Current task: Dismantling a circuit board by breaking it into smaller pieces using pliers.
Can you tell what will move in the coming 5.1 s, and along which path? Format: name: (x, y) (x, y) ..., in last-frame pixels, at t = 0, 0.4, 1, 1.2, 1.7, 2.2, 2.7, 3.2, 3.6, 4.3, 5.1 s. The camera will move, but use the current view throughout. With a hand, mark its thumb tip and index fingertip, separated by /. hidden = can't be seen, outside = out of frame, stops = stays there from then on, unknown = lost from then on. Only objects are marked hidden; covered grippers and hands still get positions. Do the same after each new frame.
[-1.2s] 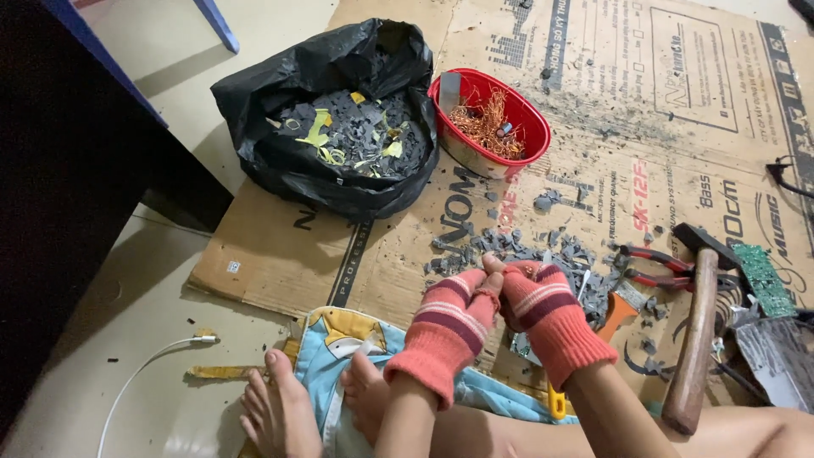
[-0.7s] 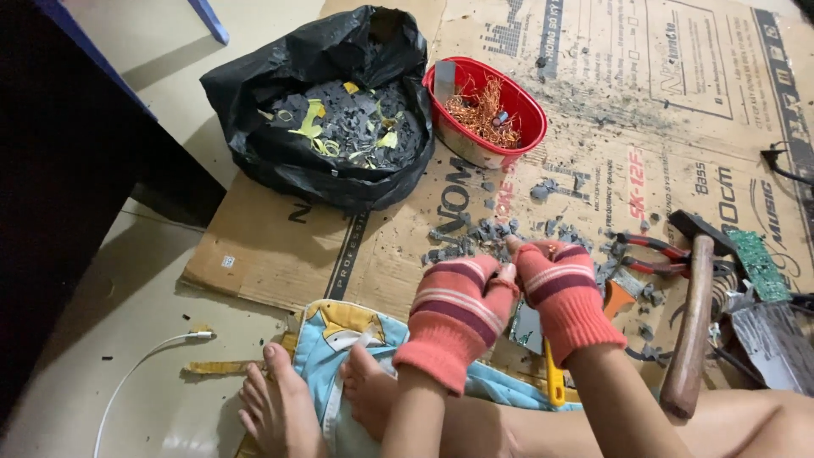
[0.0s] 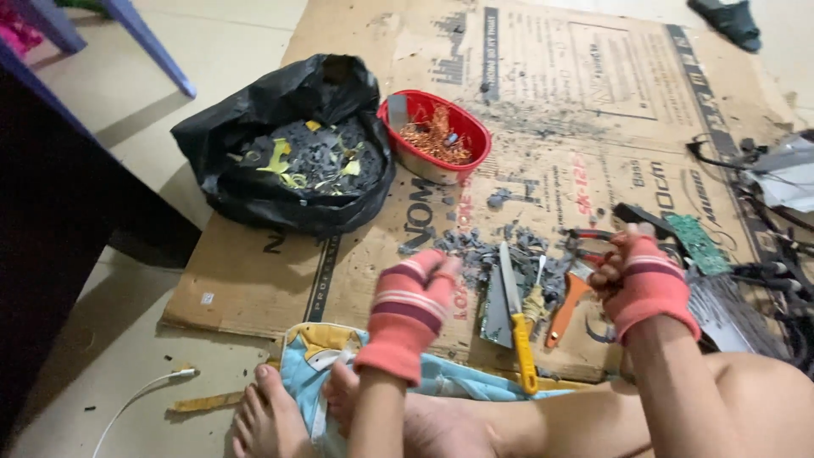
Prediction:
coiled copper wire: (608, 263) (605, 285) (619, 306) (621, 307) (596, 308) (572, 309) (549, 310) (505, 307) (490, 243) (493, 236) (506, 295)
left hand: (289, 378)/(260, 363) (311, 375)/(271, 380) (575, 283)/(548, 275) (593, 315)/(604, 321) (566, 305)/(565, 335) (554, 274)/(551, 293) (552, 307)/(562, 322) (488, 282)/(484, 277) (496, 288)/(500, 287) (502, 270)/(501, 268) (505, 283)/(495, 284)
right hand: (639, 227)/(624, 240) (619, 250)/(614, 258) (666, 267)/(634, 280) (663, 263)/(650, 295) (660, 261)/(629, 266) (514, 283)/(497, 294) (538, 265)/(539, 259) (509, 313)/(507, 304) (519, 262)/(521, 244) (518, 255)/(517, 244) (506, 310)/(503, 287)

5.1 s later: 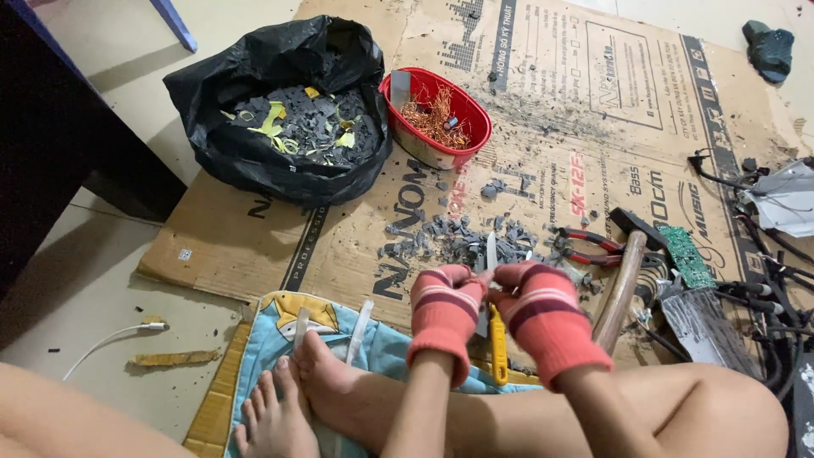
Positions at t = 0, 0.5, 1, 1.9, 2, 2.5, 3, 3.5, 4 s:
coiled copper wire: (490, 288) (447, 317) hidden hidden hidden (457, 255) hidden hidden hidden
left hand: (490, 276)/(480, 277) (400, 309)/(400, 333) (296, 407)/(283, 360) (287, 407)/(278, 366) (289, 412)/(279, 369) (288, 412)/(282, 369) (291, 418)/(276, 370) (490, 314)/(484, 307) (493, 327)/(457, 309)
right hand: (487, 302)/(487, 279) (460, 304)/(451, 292) (439, 291)/(447, 272) (432, 306)/(423, 292) (432, 302)/(426, 291) (471, 258)/(468, 260) (503, 211)/(486, 205) (600, 341)/(632, 320) (621, 326)/(624, 324)

